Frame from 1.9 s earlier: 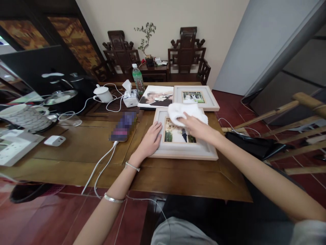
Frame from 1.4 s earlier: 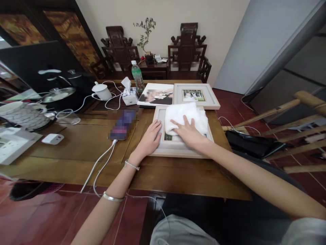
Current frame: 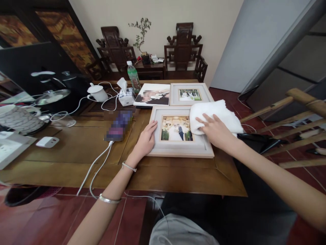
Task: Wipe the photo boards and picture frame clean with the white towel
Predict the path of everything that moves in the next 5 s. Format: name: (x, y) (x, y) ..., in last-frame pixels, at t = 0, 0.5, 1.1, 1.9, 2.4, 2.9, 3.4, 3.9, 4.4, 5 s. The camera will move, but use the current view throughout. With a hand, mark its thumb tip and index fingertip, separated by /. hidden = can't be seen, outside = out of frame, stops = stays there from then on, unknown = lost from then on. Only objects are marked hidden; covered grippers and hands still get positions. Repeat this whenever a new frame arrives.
white towel: (214, 118) (212, 131) (190, 110) (190, 115) (192, 120) (187, 139) (188, 108) (183, 145) (190, 105) (175, 142)
left hand: (154, 132)/(161, 124) (155, 132)/(162, 125) (155, 131)/(161, 126) (155, 132)/(160, 125) (154, 132)/(161, 125) (156, 132)/(161, 125) (156, 133)/(161, 124) (156, 132)/(161, 124) (157, 132)/(162, 124) (151, 125)/(158, 120)
right hand: (208, 130)/(200, 131) (206, 144)/(194, 143) (188, 121)/(180, 121) (193, 129)/(177, 125) (191, 135)/(178, 131) (187, 157)/(170, 151) (185, 122)/(174, 118) (183, 165)/(166, 161) (188, 117)/(176, 115) (173, 159)/(160, 158)

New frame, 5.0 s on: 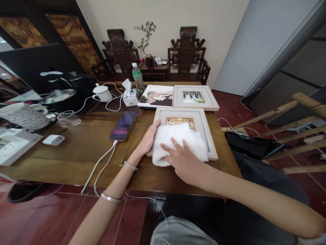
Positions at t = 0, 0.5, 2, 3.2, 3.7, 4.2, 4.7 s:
white towel: (179, 143) (177, 114) (222, 142) (210, 118) (176, 107) (213, 110) (216, 145)
left hand: (155, 126)/(161, 121) (160, 129)/(159, 118) (158, 134)/(165, 128) stops
right hand: (176, 160)/(164, 159) (168, 126)/(163, 125) (219, 159)/(205, 153) (206, 129)/(196, 124) (166, 118)/(165, 118) (209, 117)/(200, 117) (231, 161)/(206, 159)

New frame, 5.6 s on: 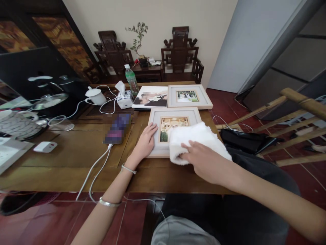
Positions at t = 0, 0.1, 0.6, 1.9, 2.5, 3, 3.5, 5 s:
white towel: (198, 142) (195, 146) (191, 107) (182, 123) (174, 127) (173, 121) (169, 143) (208, 130)
left hand: (152, 135)/(159, 127) (153, 135)/(159, 127) (153, 134)/(160, 127) (154, 134)/(160, 126) (156, 130)/(158, 122) (156, 130)/(155, 119) (143, 127)/(154, 120) (154, 134)/(162, 126)
right hand: (193, 159)/(180, 156) (192, 165)/(177, 161) (188, 118)/(177, 113) (183, 138)/(167, 136) (165, 144)/(160, 142) (159, 134)/(157, 133) (157, 164)/(154, 163) (216, 145)/(199, 146)

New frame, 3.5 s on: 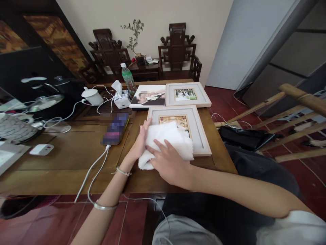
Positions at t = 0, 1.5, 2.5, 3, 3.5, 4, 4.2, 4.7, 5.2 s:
white towel: (167, 143) (207, 128) (170, 138) (211, 136) (183, 136) (206, 118) (184, 104) (183, 104) (209, 125)
left hand: (141, 127)/(152, 119) (152, 134)/(160, 126) (153, 127)/(157, 121) (155, 131)/(160, 124) (157, 131)/(159, 125) (158, 132)/(160, 125) (158, 132)/(160, 124) (157, 132)/(159, 126) (151, 132)/(161, 126)
right hand: (156, 164)/(152, 163) (215, 143)/(198, 145) (158, 154)/(155, 155) (205, 153)/(192, 151) (176, 152)/(171, 153) (205, 131)/(193, 128) (177, 116)/(171, 114) (180, 113)/(174, 114) (213, 140)/(197, 138)

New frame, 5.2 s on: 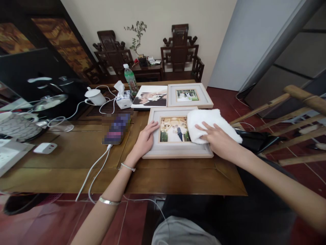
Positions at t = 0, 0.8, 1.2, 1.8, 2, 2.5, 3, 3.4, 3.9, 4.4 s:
white towel: (210, 126) (207, 123) (211, 134) (206, 123) (209, 142) (189, 107) (193, 132) (193, 123) (196, 131) (191, 119)
right hand: (215, 141)/(198, 139) (211, 138)/(195, 135) (213, 150)/(196, 146) (205, 138)/(192, 133) (211, 161)/(193, 156) (192, 120)/(177, 115) (193, 148)/(178, 145) (194, 138)/(180, 133) (196, 147)/(180, 143) (193, 133)/(177, 127)

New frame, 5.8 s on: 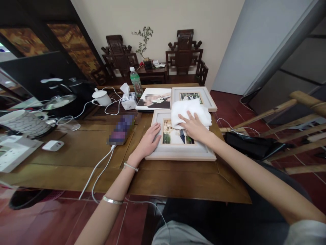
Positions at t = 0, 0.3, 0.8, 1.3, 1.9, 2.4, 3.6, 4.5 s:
white towel: (190, 114) (196, 146) (191, 112) (185, 146) (174, 116) (206, 138) (216, 150) (216, 150)
light wooden picture frame with golden-toned wedding photo: (178, 133) (178, 133) (178, 133) (178, 133) (178, 133) (178, 133) (176, 95) (192, 96)
left hand: (161, 135)/(163, 126) (162, 135)/(163, 126) (161, 135)/(163, 126) (160, 132)/(162, 125) (159, 132)/(158, 120) (159, 135)/(157, 122) (142, 99)/(146, 99) unknown
right hand: (188, 129)/(178, 126) (196, 163)/(177, 159) (186, 125)/(176, 118) (182, 164)/(168, 160) (169, 130)/(161, 128) (209, 156)/(192, 155) (228, 117)/(212, 124) (211, 99)/(212, 100)

